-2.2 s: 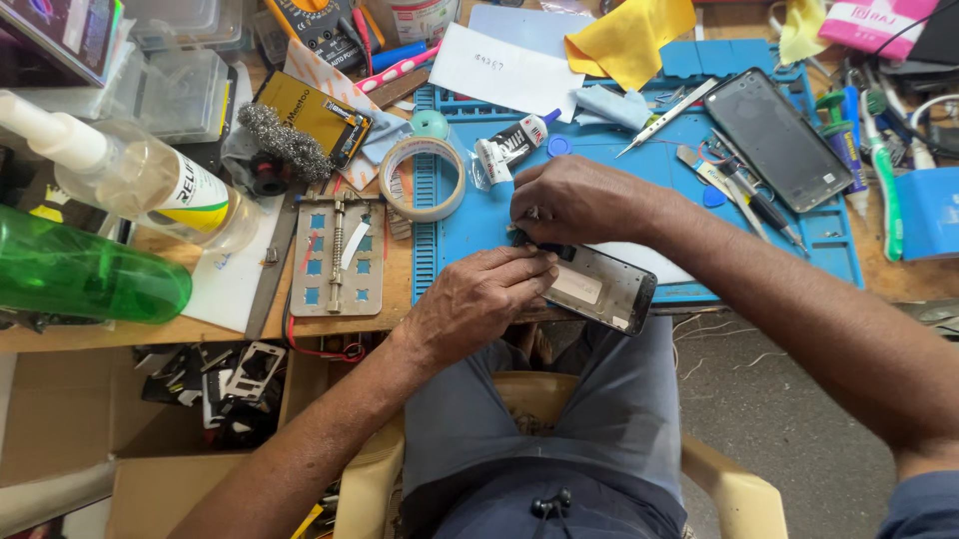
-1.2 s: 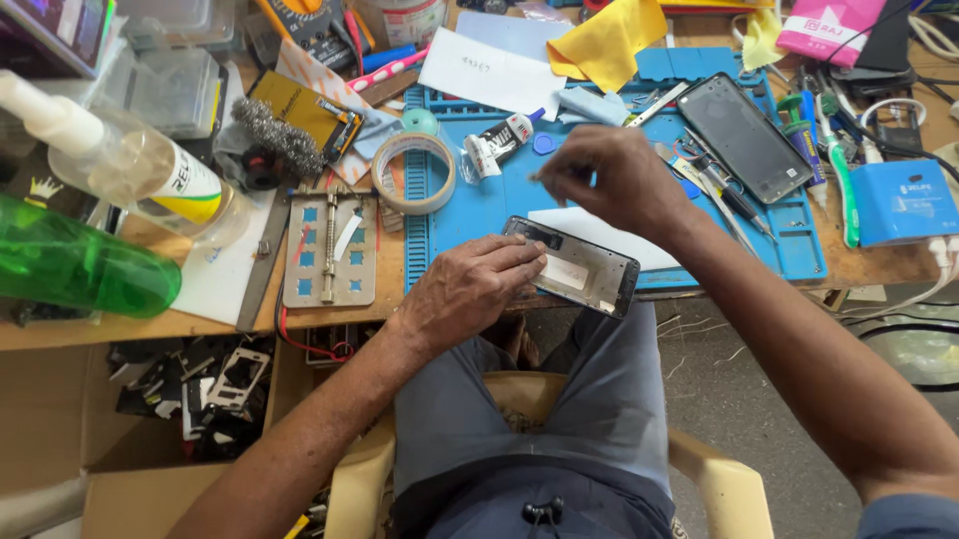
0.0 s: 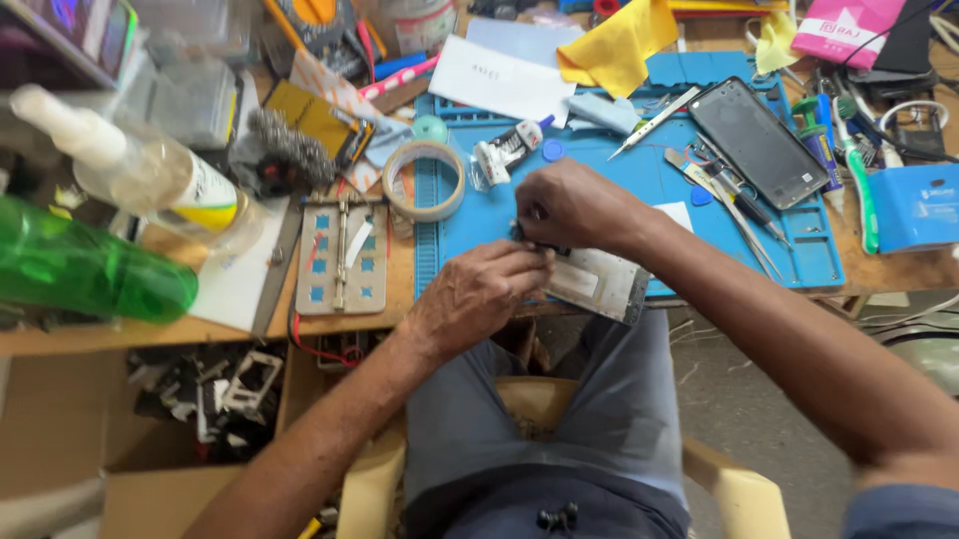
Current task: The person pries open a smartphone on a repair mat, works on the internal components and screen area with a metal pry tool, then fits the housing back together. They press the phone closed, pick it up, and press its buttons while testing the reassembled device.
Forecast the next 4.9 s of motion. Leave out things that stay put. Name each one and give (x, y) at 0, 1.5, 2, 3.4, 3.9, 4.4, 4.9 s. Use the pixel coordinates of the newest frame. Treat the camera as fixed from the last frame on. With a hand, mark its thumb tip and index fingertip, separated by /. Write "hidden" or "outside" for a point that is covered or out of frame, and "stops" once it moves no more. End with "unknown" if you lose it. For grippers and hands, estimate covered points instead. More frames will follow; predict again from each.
opened smartphone frame with white label: (581, 277) (572, 276) (587, 254) stops
small crumpled grey cloth: (521, 226) (705, 225) (685, 231) (700, 177) stops
black precision screwdriver: (755, 210) (755, 210) (755, 210) (780, 100) (581, 181) (563, 192) (551, 180)
left hand: (532, 290)/(546, 272) (527, 308)/(512, 207) (542, 297)/(527, 223) (545, 295)/(522, 215) (550, 294)/(524, 214) (553, 292)/(526, 215) (551, 286)/(524, 210)
right hand: (537, 225)/(547, 221) (711, 228)/(706, 209) (694, 240)/(693, 221) (751, 118)/(782, 79) (565, 203)/(595, 131) (546, 212)/(559, 146) (539, 201)/(540, 136)

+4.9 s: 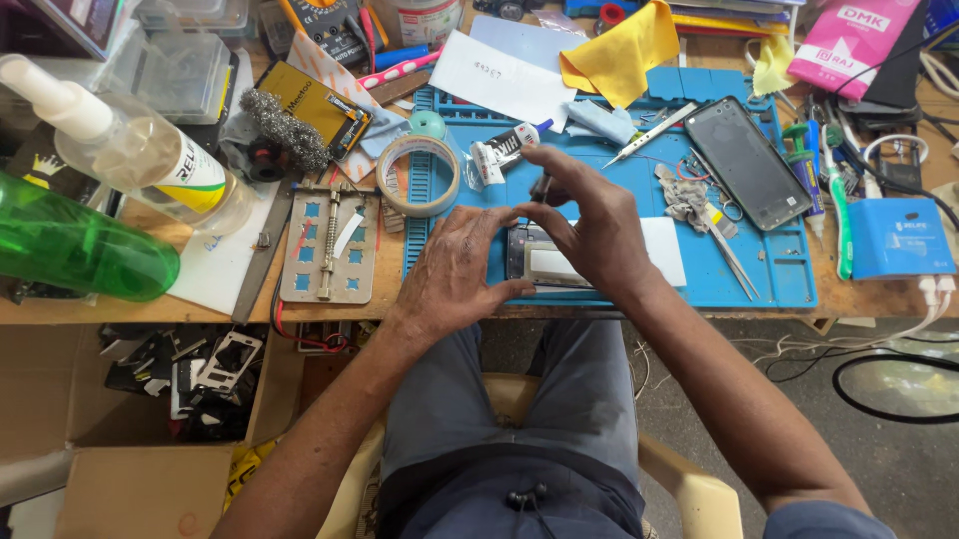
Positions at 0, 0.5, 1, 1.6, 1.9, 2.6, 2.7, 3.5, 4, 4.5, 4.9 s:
small crumpled grey cloth: (685, 196) (685, 196) (685, 196) (685, 196) (704, 198) (637, 278) (633, 267) (637, 269) (631, 227) (624, 225) (580, 222)
black precision screwdriver: (541, 187) (540, 186) (542, 182) (712, 231) (703, 234) stops
left hand: (533, 290)/(513, 213) (530, 292)/(510, 215) (528, 293)/(513, 216) (525, 283)/(512, 207) (549, 301)/(565, 253) (557, 296)/(569, 234) (561, 296)/(572, 223) (559, 302)/(565, 226) (559, 299)/(564, 226) (554, 297)/(568, 222) (543, 284)/(552, 247)
right hand: (528, 206)/(534, 143) (524, 210)/(522, 145) (526, 206)/(527, 140) (669, 230)/(681, 182) (716, 202)/(711, 182) (632, 283)/(635, 278) (627, 264)/(634, 263) (633, 265)/(642, 268) (633, 243)/(643, 244) (624, 233)/(631, 224) (603, 237)/(611, 233)

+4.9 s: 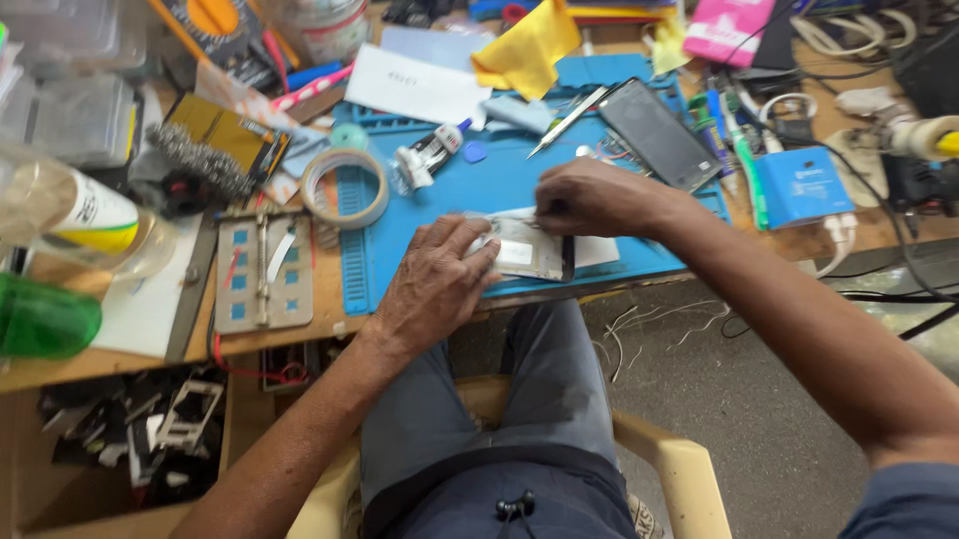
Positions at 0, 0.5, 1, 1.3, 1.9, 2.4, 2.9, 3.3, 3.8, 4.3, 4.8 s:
opened smartphone frame with white label: (512, 247) (514, 252) (517, 254) (514, 247) (495, 224) (486, 255) (486, 255) (488, 253) (492, 255) (469, 254) (470, 257)
small crumpled grey cloth: (514, 214) (462, 218) (456, 219) (511, 187) (554, 242) (546, 235) (529, 221) (518, 211) (528, 219) (519, 232) (458, 229)
left hand: (491, 280)/(494, 243) (470, 278)/(490, 256) (471, 278)/(490, 260) (469, 266)/(487, 247) (497, 264)/(472, 204) (498, 293)/(502, 242) (499, 292)/(505, 246) (501, 290)/(508, 244) (504, 293)/(509, 247) (451, 292)/(494, 258) (467, 292)/(494, 261)
right hand: (541, 227)/(549, 221) (471, 211)/(479, 203) (462, 213)/(457, 206) (515, 198)/(518, 194) (550, 244)/(545, 239) (554, 242)/(555, 232) (532, 225)/(539, 221) (534, 224)/(546, 221) (534, 225)/(542, 220) (526, 232)/(528, 226) (474, 226)/(476, 221)

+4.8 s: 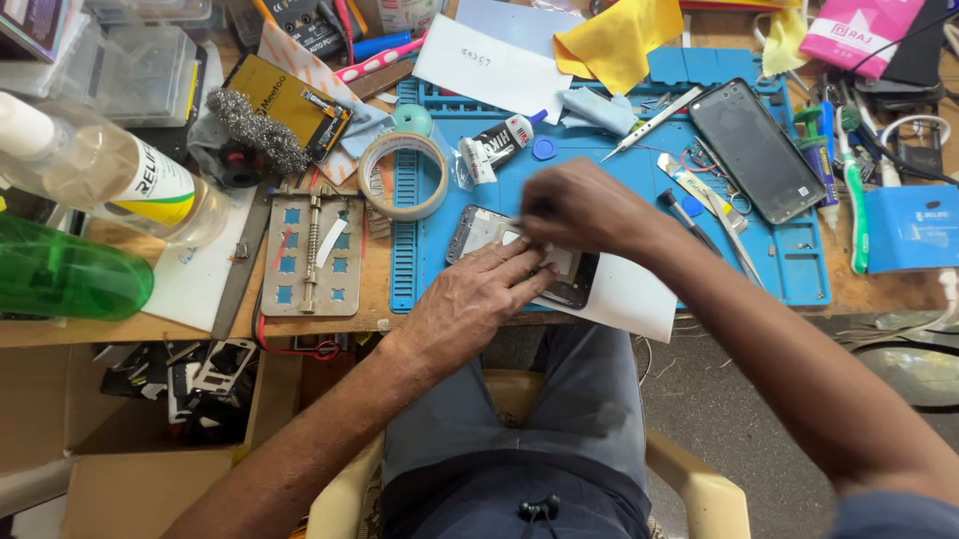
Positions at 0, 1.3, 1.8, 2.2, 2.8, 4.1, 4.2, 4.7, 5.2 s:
opened smartphone frame with white label: (523, 258) (527, 258) (529, 260) (530, 259) (544, 258) (562, 256) stops
small crumpled grey cloth: (515, 228) hidden (525, 231) (546, 230) (577, 195) stops
metal tweezers: (739, 247) (739, 247) (739, 247) (739, 247) (739, 247) (578, 283) (577, 282) (596, 280) (626, 257)
left hand: (516, 296)/(549, 267) (529, 296)/(556, 267) (532, 301)/(557, 270) (533, 304)/(559, 269) (537, 298)/(573, 263) (550, 330)/(488, 238) (551, 328)/(490, 239) (548, 326)/(496, 240) (547, 322)/(498, 242)
right hand: (531, 224)/(534, 219) (501, 215)/(504, 204) (536, 229)/(541, 223) (552, 232)/(568, 229) (702, 177)/(689, 133) (561, 283)/(560, 257) (560, 282)/(559, 259) (560, 290)/(555, 265) (557, 275)/(554, 255)

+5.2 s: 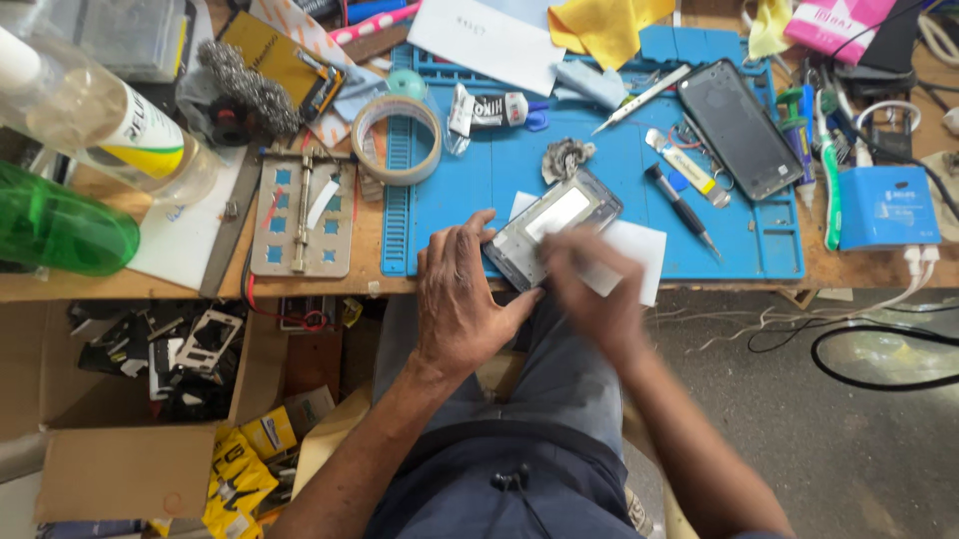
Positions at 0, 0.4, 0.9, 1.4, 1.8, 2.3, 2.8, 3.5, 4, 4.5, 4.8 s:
metal tweezers: (616, 230) (640, 212) (611, 230) (579, 250) (551, 267) (536, 271) (544, 272) stops
left hand: (534, 294)/(488, 212) (535, 296)/(490, 210) (534, 299)/(494, 212) (531, 300)/(492, 211) (538, 295)/(462, 182) (537, 297)/(459, 175) (534, 299)/(468, 181) (533, 300)/(471, 184) stops
right hand: (546, 245)/(543, 225) (578, 233)/(577, 230) (577, 246)/(576, 233) (564, 241)/(561, 227) (540, 262)/(535, 242) (535, 269)/(525, 252) (537, 265)/(526, 253) stops

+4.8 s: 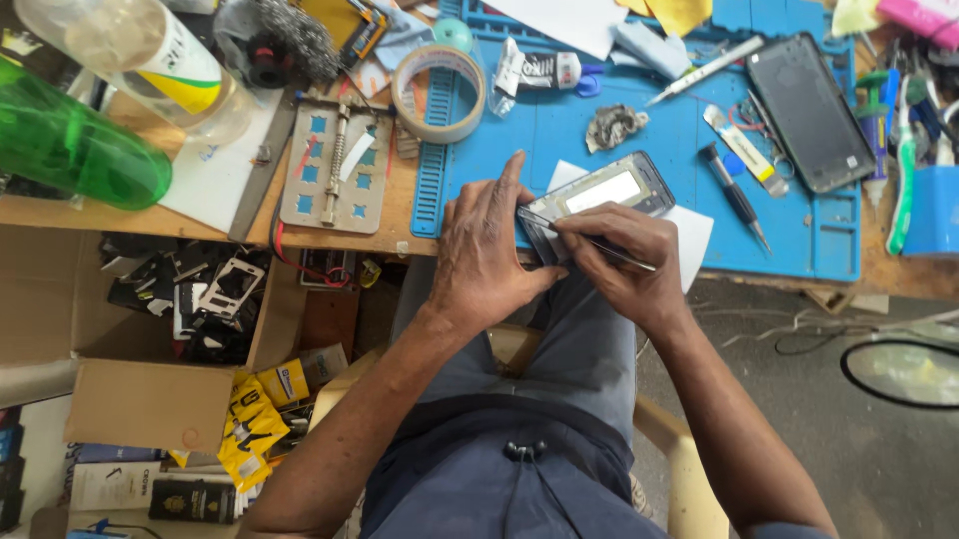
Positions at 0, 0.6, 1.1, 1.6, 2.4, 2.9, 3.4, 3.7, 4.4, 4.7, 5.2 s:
metal tweezers: (590, 240) (600, 277) (606, 291) (608, 296) (582, 253) (588, 251) (586, 252) (589, 250) (645, 251) (750, 216) hidden
left hand: (559, 275)/(515, 152) (559, 275)/(518, 153) (561, 274)/(518, 153) (563, 272)/(521, 157) (559, 267)/(521, 157) (559, 269)/(518, 151) (560, 271)/(522, 157) (561, 271)/(523, 158) (555, 268)/(521, 158) (544, 255)/(537, 159) (614, 324)/(616, 228)
right hand: (575, 242)/(566, 228) (581, 264)/(569, 245) (586, 277)/(574, 257) (580, 270)/(572, 253) (566, 245)/(562, 224) (571, 243)/(567, 224) (569, 246)/(564, 225) (570, 244)/(567, 223) (612, 226)/(607, 211) (738, 187)/(746, 207) (589, 137)/(577, 118)

